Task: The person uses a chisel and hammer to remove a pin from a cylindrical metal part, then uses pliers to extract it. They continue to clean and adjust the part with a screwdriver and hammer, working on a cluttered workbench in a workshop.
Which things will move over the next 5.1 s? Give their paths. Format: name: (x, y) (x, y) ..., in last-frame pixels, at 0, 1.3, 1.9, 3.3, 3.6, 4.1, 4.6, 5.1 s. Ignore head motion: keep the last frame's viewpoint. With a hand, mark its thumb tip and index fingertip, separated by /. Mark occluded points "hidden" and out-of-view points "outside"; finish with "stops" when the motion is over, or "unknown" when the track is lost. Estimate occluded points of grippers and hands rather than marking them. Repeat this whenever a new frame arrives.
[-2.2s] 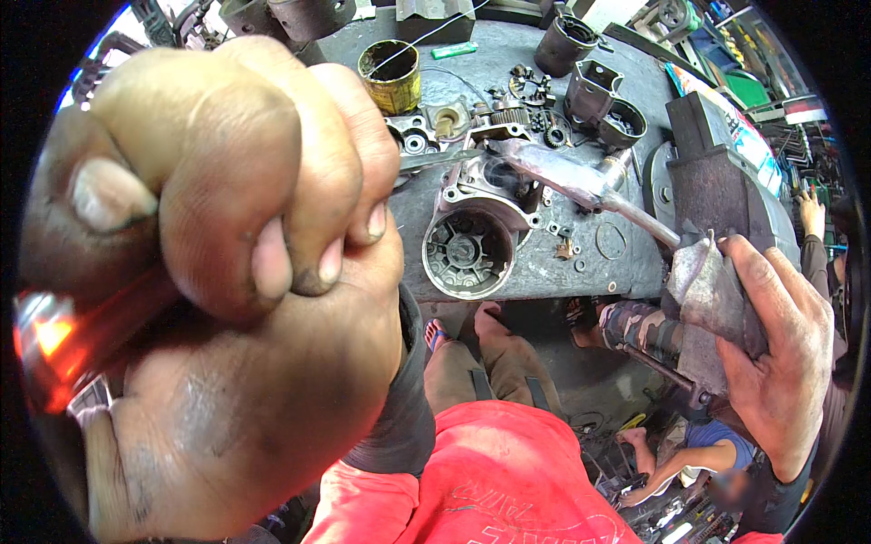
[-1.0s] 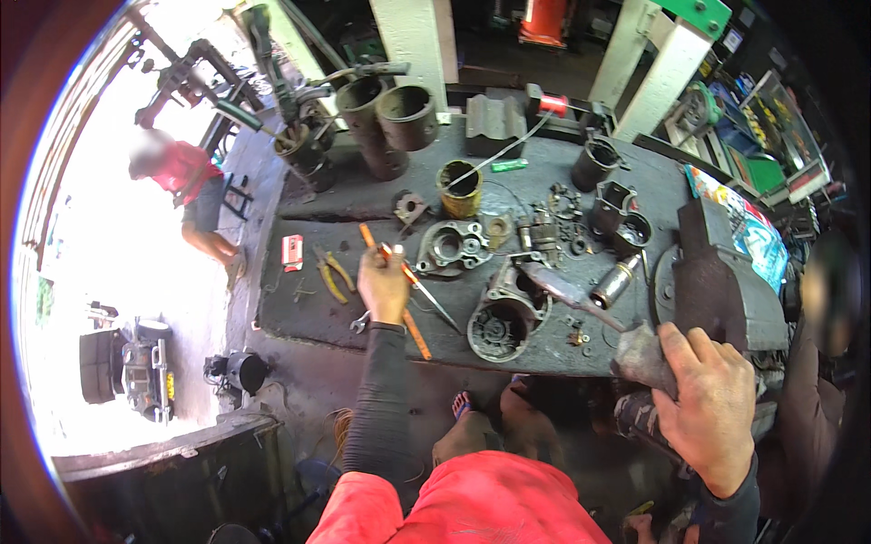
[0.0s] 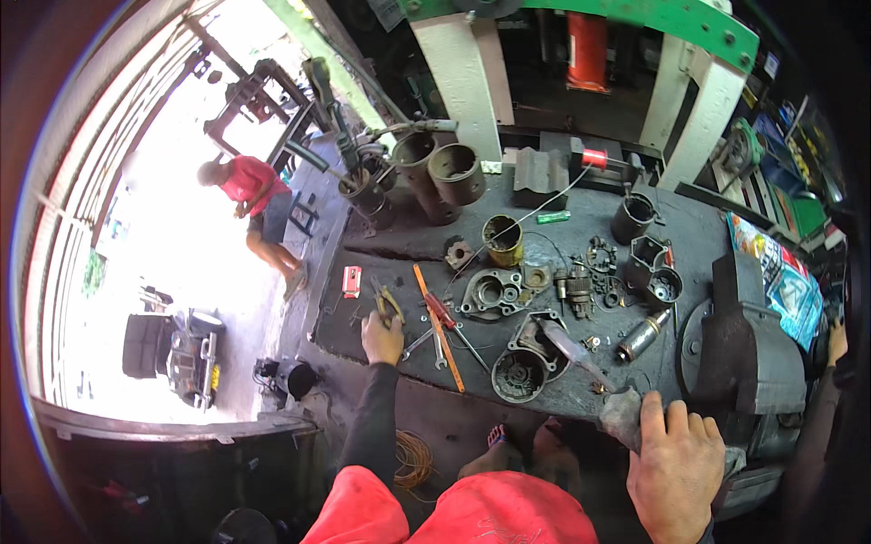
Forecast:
yellow-handled pliers: (385, 302) (511, 363) (522, 351) stops
large chisel-tipped soldering iron: (593, 370) (590, 364) (591, 365) (597, 320) (562, 283) (555, 288) stops
grey rag: (622, 415) (624, 414) (627, 415) (637, 393) (583, 363) (573, 357) stops
left hand: (399, 318)/(385, 316) (478, 360)/(502, 383) (471, 356)/(499, 373) (481, 372)/(499, 390) (484, 373)/(501, 394) (485, 373)/(502, 393) (507, 386)/(513, 400) (509, 387)/(478, 391)
right hand: (643, 437)/(652, 397) (649, 450)/(660, 394) (646, 452)/(659, 391) (619, 413)/(639, 374) (556, 362)/(568, 347) (548, 357)/(559, 348) stops

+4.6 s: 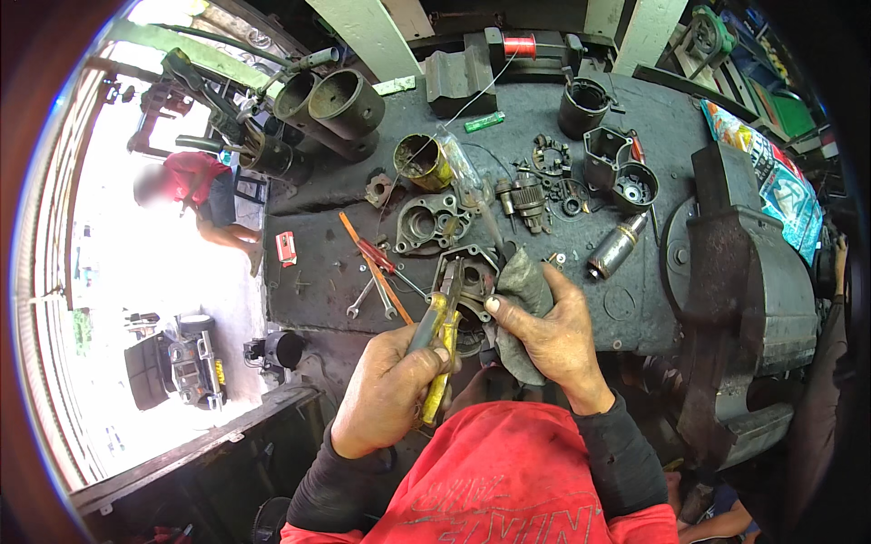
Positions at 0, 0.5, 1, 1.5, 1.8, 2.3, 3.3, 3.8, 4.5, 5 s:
yellow-handled pliers: (440, 321) (437, 314) (441, 330) (365, 303) (366, 274) (367, 282) stops
large chisel-tipped soldering iron: (483, 211) (481, 207) (477, 209) (563, 237) (614, 294) (645, 313) (601, 341) (601, 337) (592, 331) (597, 327)
grey rag: (521, 292) (519, 290) (515, 289) (602, 334) (632, 398) (641, 418) (656, 396) (659, 389) (654, 391) (660, 381)
cast metal housing with cylindrical cup: (468, 296) (468, 296) (468, 296) (468, 296) (468, 296) (468, 296) (475, 305) (486, 302) (491, 295) (494, 289)
left hand: (438, 351)/(455, 362) (438, 356)/(406, 362) (427, 377)/(411, 392) (374, 317)/(363, 321) (384, 295)/(368, 290) (515, 349)/(428, 277) (478, 351)/(448, 274) (474, 345)/(473, 266) (478, 339)/(479, 260) (483, 337)/(481, 257)
right hand: (490, 300)/(502, 285) (488, 300)/(501, 284) (486, 303)/(499, 283) (572, 344)/(583, 323) (604, 405)/(633, 364) (605, 425)/(655, 378) (627, 423)/(651, 373) (644, 419)/(658, 371) (631, 415)/(646, 370) (638, 407)/(652, 364)

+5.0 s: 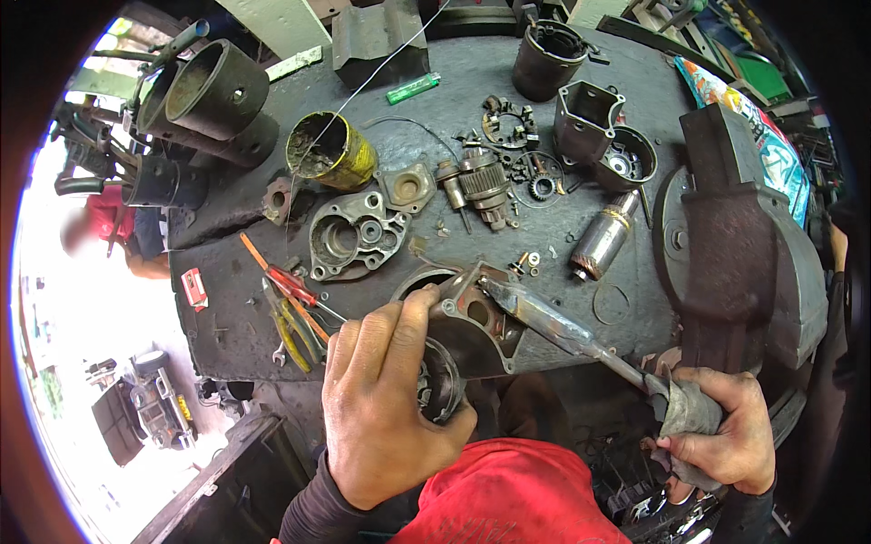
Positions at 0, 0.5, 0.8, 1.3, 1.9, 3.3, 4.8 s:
red-handled screwdriver: (310, 298) (310, 298) (310, 298) (310, 298) (310, 298) (127, 402) outside
large chisel-tipped soldering iron: (599, 352) (601, 354) (597, 349) (598, 338) (587, 321) (586, 330) (581, 343)
grey rag: (686, 413) (686, 413) (683, 408) (690, 409) (674, 390) (675, 396) (672, 400)
cast metal housing with cylindrical cup: (456, 335) (456, 335) (455, 337) (436, 343) stops
left hand: (450, 398)/(430, 291) (450, 400)/(426, 287) (458, 404)/(423, 282) (272, 345)/(259, 318) (298, 356)/(293, 349) (108, 393)/(89, 367) (456, 461)/(355, 504)
right hand: (663, 452)/(672, 390) (664, 455)/(672, 390) (665, 453)/(674, 387) (665, 449)/(670, 385) (660, 423)/(665, 390) (656, 434)/(661, 390) (659, 437)/(660, 381)

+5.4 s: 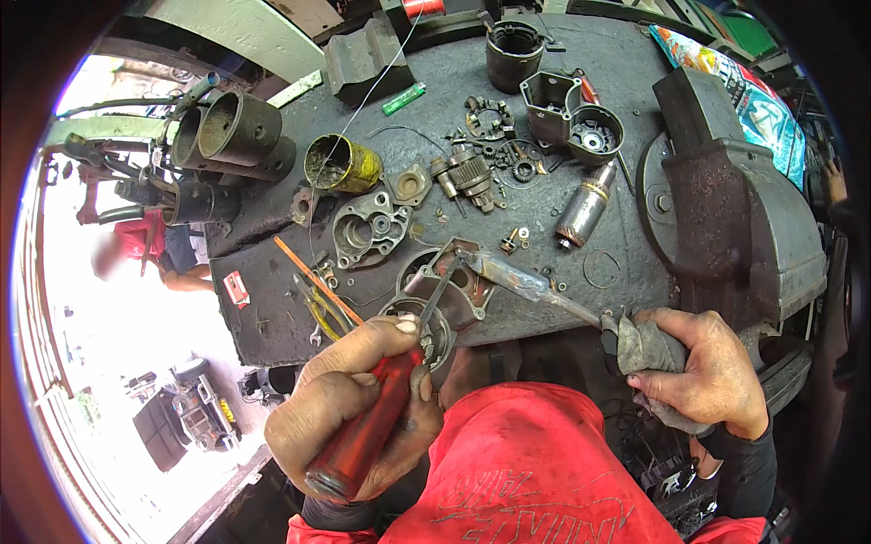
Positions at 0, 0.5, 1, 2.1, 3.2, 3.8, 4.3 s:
red-handled screwdriver: (404, 356) (399, 354) (417, 367) (436, 373) (327, 309) (350, 317) (344, 313)
left hand: (432, 373)/(346, 378) (433, 369)/(352, 390) (432, 382)/(389, 400) (440, 401)/(425, 424) (333, 314)/(270, 300) (356, 332)/(283, 320) (357, 324)/(293, 313)
right hand: (637, 382)/(636, 329) (638, 383)/(636, 332) (638, 387)/(637, 327) (632, 379)/(630, 336) (637, 380)/(637, 335) (645, 389)/(647, 343) (636, 386)/(636, 347)

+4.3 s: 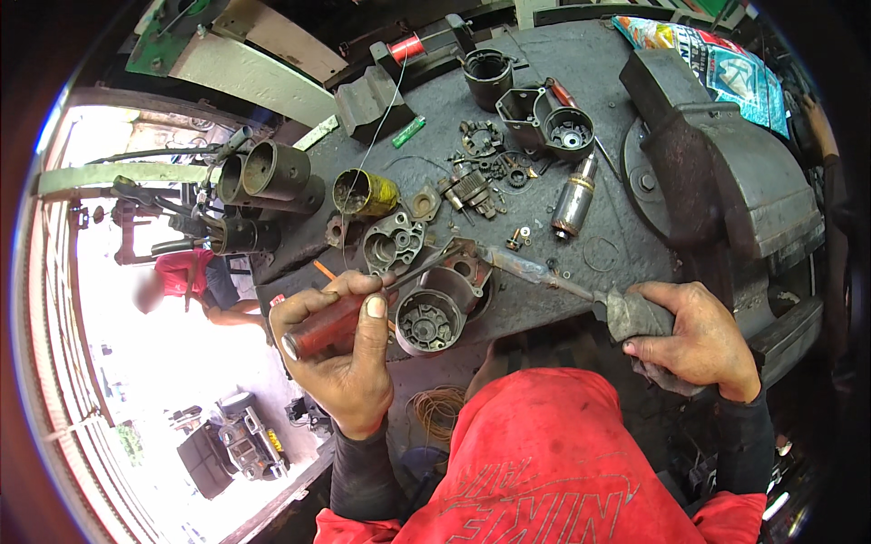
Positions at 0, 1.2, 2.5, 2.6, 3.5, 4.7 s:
red-handled screwdriver: (367, 296) (332, 295) (317, 314) stops
large chisel-tipped soldering iron: (553, 279) (555, 276) (572, 256) (581, 253) (586, 299) (597, 239)
grey rag: (634, 317) (636, 317) (666, 294) (676, 291) (688, 315) (680, 282)
cast metal housing with cylindrical cup: (441, 298) (441, 298) (437, 294) (439, 295) (420, 305) (421, 217)
left hand: (376, 299)/(329, 291) (306, 304)/(265, 286) (461, 323)/(402, 281) (449, 330)/(397, 274) (367, 356)/(360, 239) (343, 219)/(405, 127)
right hand: (631, 347)/(627, 313) (630, 351)/(626, 309) (668, 329)/(666, 269) (683, 326)/(679, 264) (713, 346)/(697, 284) (700, 325)/(699, 263)

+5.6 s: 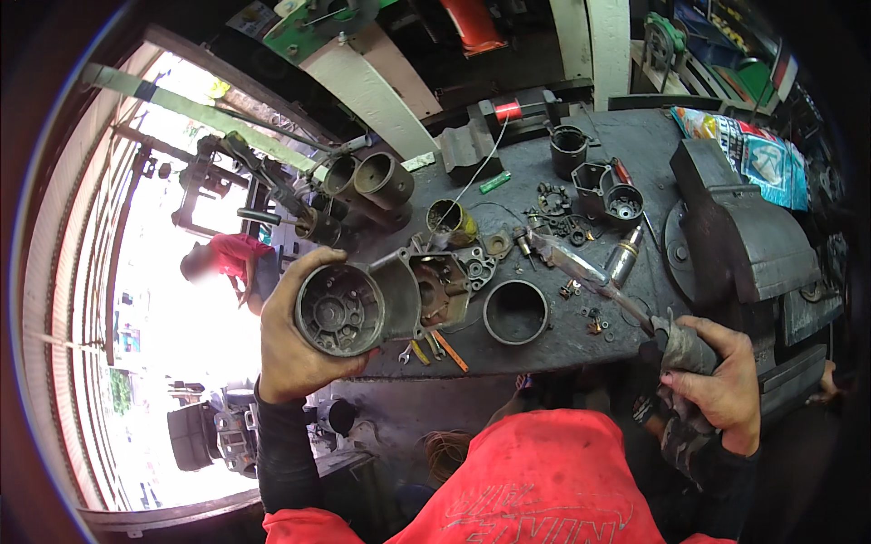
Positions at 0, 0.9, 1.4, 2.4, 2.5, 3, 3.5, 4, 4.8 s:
large chisel-tipped soldering iron: (606, 287) (489, 371) (494, 361) (494, 348) (496, 349) (559, 293) (565, 245) (403, 182) (381, 222)
grey rag: (685, 351) (583, 406) (587, 392) (591, 381) (592, 382) (619, 328) (620, 309) (436, 249) (427, 287)
cast metal housing with cylindrical cup: (381, 299) (335, 352) (339, 340) (338, 328) (339, 329) (339, 213) (321, 312) (315, 380) (320, 404)
left hand: (371, 354)/(333, 255) (332, 383)/(294, 331) (329, 362)/(299, 319) (320, 344)/(307, 307) (320, 343)/(307, 307) (351, 273)/(366, 238) (323, 341)/(285, 301) (335, 410)/(279, 377) (340, 438)/(294, 392)
right hand: (667, 379)/(668, 339) (579, 444)/(573, 385) (590, 430)/(581, 371) (608, 408)/(590, 351) (606, 407)/(589, 350) (634, 356)/(633, 311) (604, 331)/(605, 303) (419, 236)/(424, 220) (421, 235)/(419, 241)

